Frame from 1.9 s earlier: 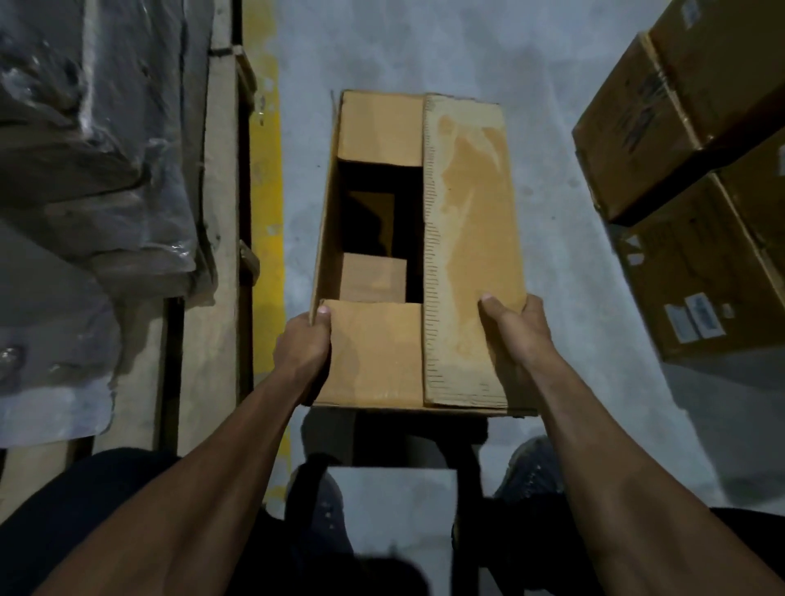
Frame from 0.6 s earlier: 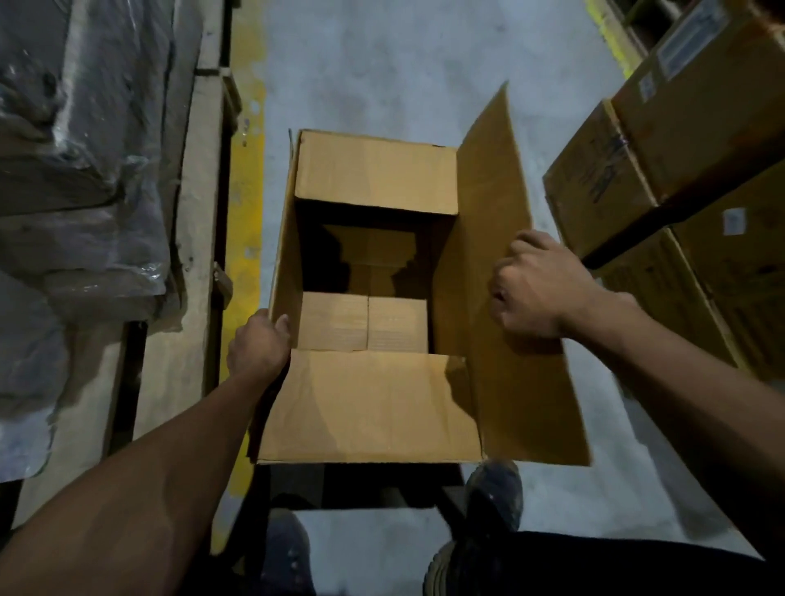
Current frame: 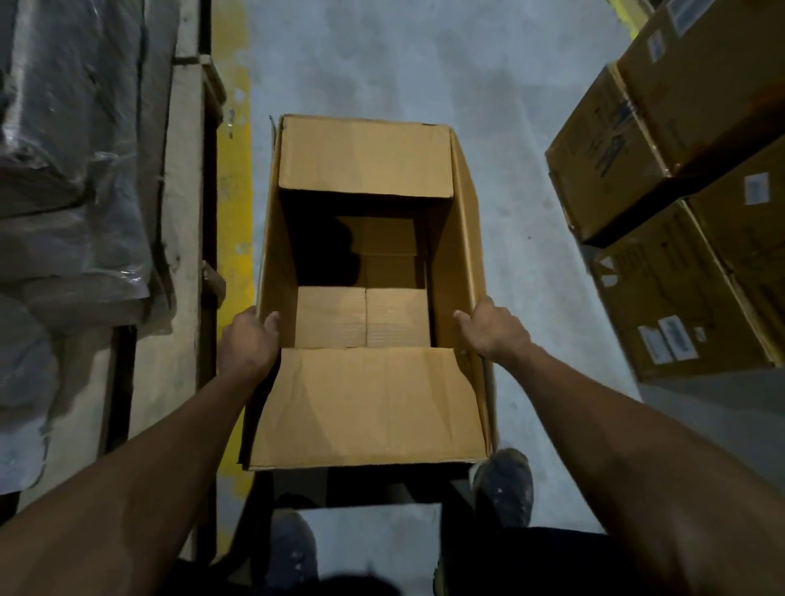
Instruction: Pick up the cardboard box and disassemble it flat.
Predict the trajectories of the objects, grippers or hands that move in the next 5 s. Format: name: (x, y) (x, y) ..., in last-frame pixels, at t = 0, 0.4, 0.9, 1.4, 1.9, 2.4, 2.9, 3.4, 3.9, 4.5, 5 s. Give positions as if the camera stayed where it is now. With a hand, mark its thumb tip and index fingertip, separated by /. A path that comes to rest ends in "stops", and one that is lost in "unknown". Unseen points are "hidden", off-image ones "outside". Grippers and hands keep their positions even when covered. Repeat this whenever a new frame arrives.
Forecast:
brown cardboard box with boAt logo: (370, 295) (383, 293) (383, 298) (374, 328) (378, 317) (372, 297) (360, 362) (371, 342) (375, 320) (375, 287) (375, 289)
left hand: (273, 311)/(262, 318) (352, 302)/(334, 261) (421, 382)/(379, 388) (402, 511)/(377, 466) (404, 493)/(385, 455) (389, 452)/(373, 444) (381, 570)/(357, 533) (352, 241)/(359, 262) (363, 178)/(354, 189) (389, 169)/(380, 144) (379, 182)/(376, 143)
right hand: (454, 308)/(471, 318) (473, 317)/(478, 335) (472, 351)/(483, 370) (476, 369)/(477, 379) (487, 356)/(488, 361) (472, 344)/(477, 342) (465, 417)/(472, 413) (454, 293)/(463, 290) (458, 298)/(468, 287) stops

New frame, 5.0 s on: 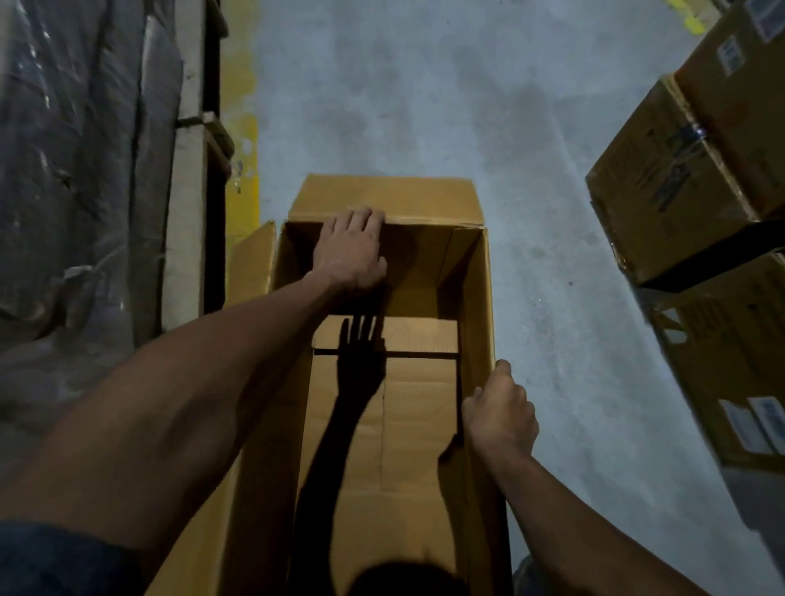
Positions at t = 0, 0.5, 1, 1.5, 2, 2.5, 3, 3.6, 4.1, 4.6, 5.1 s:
brown cardboard box with boAt logo: (383, 387) (388, 415) (392, 428) (386, 476) (391, 591) (435, 537) (389, 415) (375, 426) (427, 494) (455, 544) (492, 535)
left hand: (384, 257)/(378, 210) (286, 418)/(249, 372) (289, 444)/(282, 457) (241, 478)/(229, 501) (170, 589)/outside outside/(407, 550) outside/(444, 514) outside (375, 530)/(355, 453) (236, 499)/(220, 476) (261, 549)/(256, 505)
right hand: (481, 392)/(493, 373) (504, 356)/(522, 359) (506, 465)/(518, 448) (548, 497)/(546, 475) outside outside (647, 555)/(650, 498) (625, 544)/(639, 479) (643, 550)/(645, 507) outside/(717, 585) (757, 560)/(751, 526)

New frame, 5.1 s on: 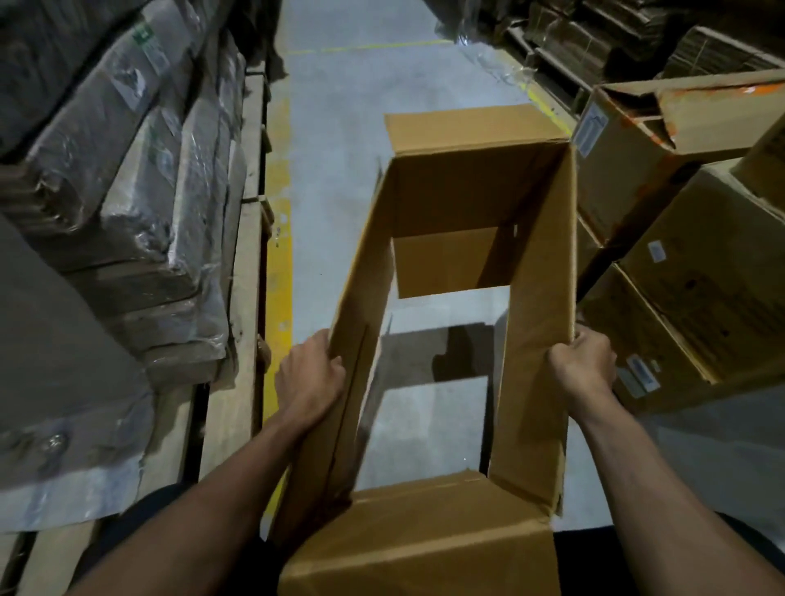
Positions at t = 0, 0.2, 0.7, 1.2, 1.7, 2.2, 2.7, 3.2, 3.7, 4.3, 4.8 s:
brown cardboard box with boAt logo: (442, 344) (467, 349) (499, 348) (475, 310) (420, 289) (441, 249) (437, 314) (448, 317) (442, 326) (438, 315) (413, 292)
left hand: (335, 355)/(331, 342) (356, 390)/(363, 362) (486, 449)/(439, 397) (428, 377)/(425, 363) (407, 275)/(404, 280) (386, 213)/(383, 230) (388, 371)/(383, 388) (352, 378)/(360, 422) (306, 414)/(381, 445) (230, 345)/(288, 356) (321, 333)/(312, 324)
right hand: (553, 344)/(551, 333) (544, 323)/(546, 314) (531, 302)/(531, 287) (480, 270)/(510, 244) (486, 390)/(492, 402) (526, 353)/(520, 356) (493, 369)/(496, 368) (507, 364)/(514, 356) (518, 368)/(529, 356) (522, 360)/(534, 352) (490, 363)/(495, 352)

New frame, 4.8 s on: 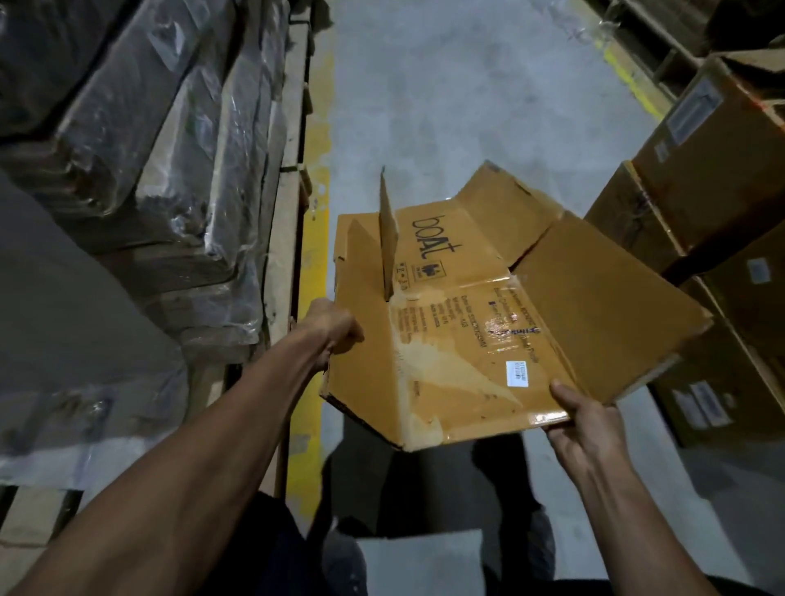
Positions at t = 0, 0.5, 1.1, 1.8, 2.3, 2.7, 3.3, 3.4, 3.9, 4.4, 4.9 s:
brown cardboard box with boAt logo: (466, 301) (522, 31) hidden hidden hidden hidden outside outside outside outside outside
left hand: (362, 338)/(353, 328) (334, 219)/(329, 208) unknown
right hand: (547, 388)/(553, 376) (633, 272)/(631, 268) outside unknown

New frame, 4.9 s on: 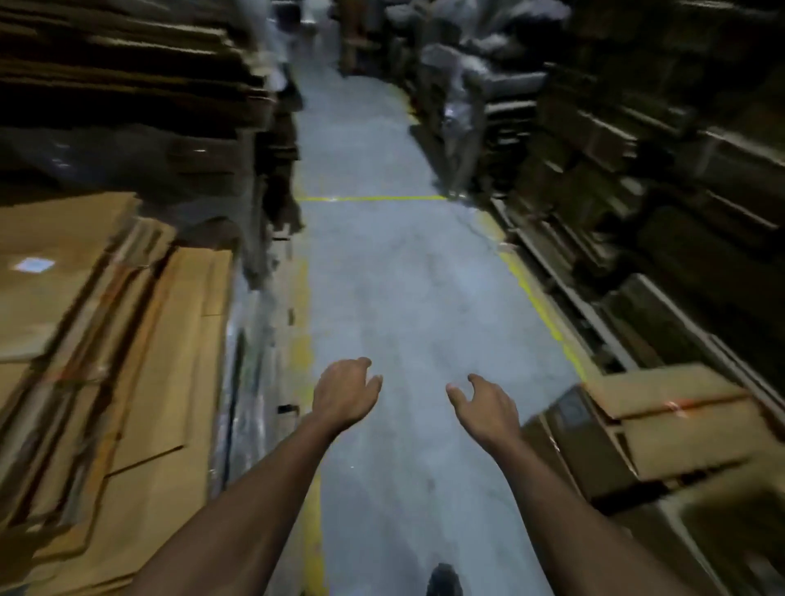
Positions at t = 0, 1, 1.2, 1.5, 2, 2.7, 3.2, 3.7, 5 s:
cardboard box with Flipkart tape: (730, 535) (730, 535) outside outside outside outside outside outside outside
left hand: (380, 373)/(365, 359) outside outside outside outside outside outside outside outside
right hand: (452, 384)/(473, 377) outside outside outside outside outside outside outside outside

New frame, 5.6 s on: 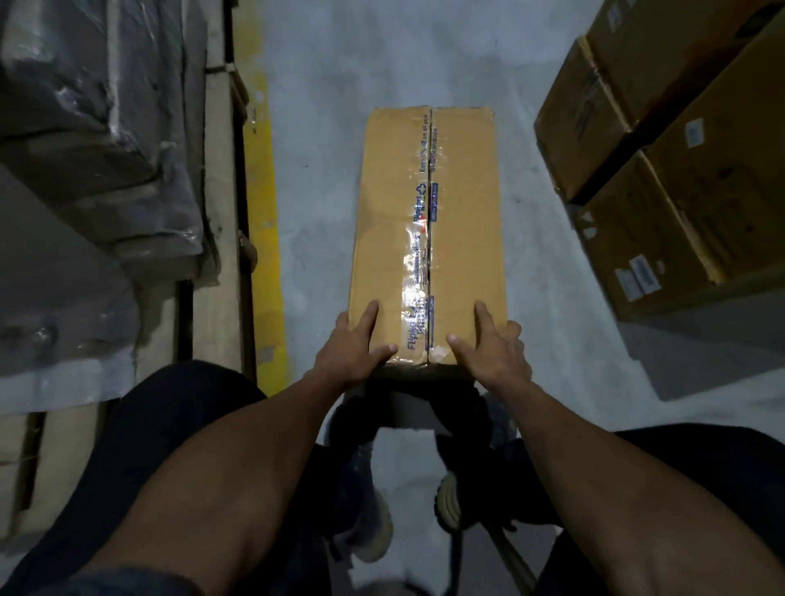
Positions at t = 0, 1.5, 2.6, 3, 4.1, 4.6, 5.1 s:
cardboard box with Flipkart tape: (428, 246) (420, 319) (467, 184) (437, 220) (427, 269) (431, 234) (417, 287)
left hand: (396, 346)/(370, 299) (361, 219)/(316, 153) (389, 292)/(358, 170) (374, 217)/(330, 124) (366, 278)/(335, 276) (363, 246)/(340, 265) (374, 301)/(345, 311)
right hand: (449, 332)/(482, 299) (504, 198)/(541, 166) (489, 319)/(566, 212) (510, 245)/(579, 166) (470, 294)/(505, 289) (466, 279)/(497, 285) (450, 305)/(498, 279)

